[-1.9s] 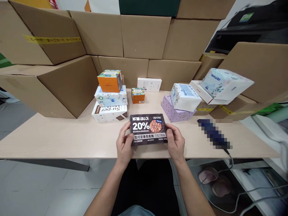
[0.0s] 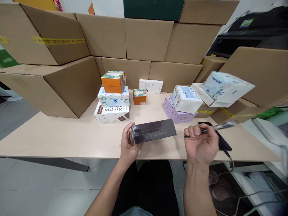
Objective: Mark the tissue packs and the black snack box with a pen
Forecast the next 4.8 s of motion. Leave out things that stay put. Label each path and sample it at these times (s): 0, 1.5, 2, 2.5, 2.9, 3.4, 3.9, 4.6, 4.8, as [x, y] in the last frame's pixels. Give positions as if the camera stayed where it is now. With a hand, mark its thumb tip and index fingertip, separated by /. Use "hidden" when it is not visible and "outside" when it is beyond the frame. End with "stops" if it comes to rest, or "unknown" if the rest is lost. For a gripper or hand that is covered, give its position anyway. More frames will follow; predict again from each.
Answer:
black snack box: [154, 131] [153, 132] [152, 131] [148, 125] [150, 131] stops
black and clear pen: [212, 128] [195, 133] [198, 131] [189, 128] [171, 127] stops
black smartphone: [218, 137] [218, 137] [218, 137] [218, 137] [218, 137] [218, 137] [212, 132] [190, 134] [188, 134]
left hand: [142, 138]/[133, 124] [143, 138]/[134, 125] [143, 138]/[134, 125] [140, 136]/[129, 121] [137, 130]/[130, 122] [139, 130]/[133, 120] stops
right hand: [209, 125]/[200, 127] [170, 127]/[169, 127] [176, 124]/[175, 124] [180, 129]/[180, 131] [170, 130]/[173, 132] [199, 130]/[216, 129] [202, 133]/[220, 126] [178, 139]/[181, 131] [178, 140]/[180, 132]

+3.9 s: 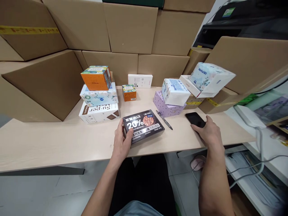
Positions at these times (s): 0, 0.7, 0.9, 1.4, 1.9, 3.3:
black snack box: [144, 127] [141, 126] [141, 126] [144, 127] [144, 126] [151, 101]
black smartphone: [199, 123] [176, 130] [174, 130] [189, 125] [199, 123] [200, 128]
left hand: [130, 128]/[123, 118] [131, 128]/[123, 118] [131, 128]/[123, 118] [130, 128]/[124, 118] [131, 128]/[124, 119] [120, 131]/[116, 125]
right hand: [192, 124]/[207, 116] [169, 133]/[171, 125] [169, 134]/[170, 126] [184, 128]/[192, 117] [194, 124]/[204, 119] [148, 113]/[161, 107]

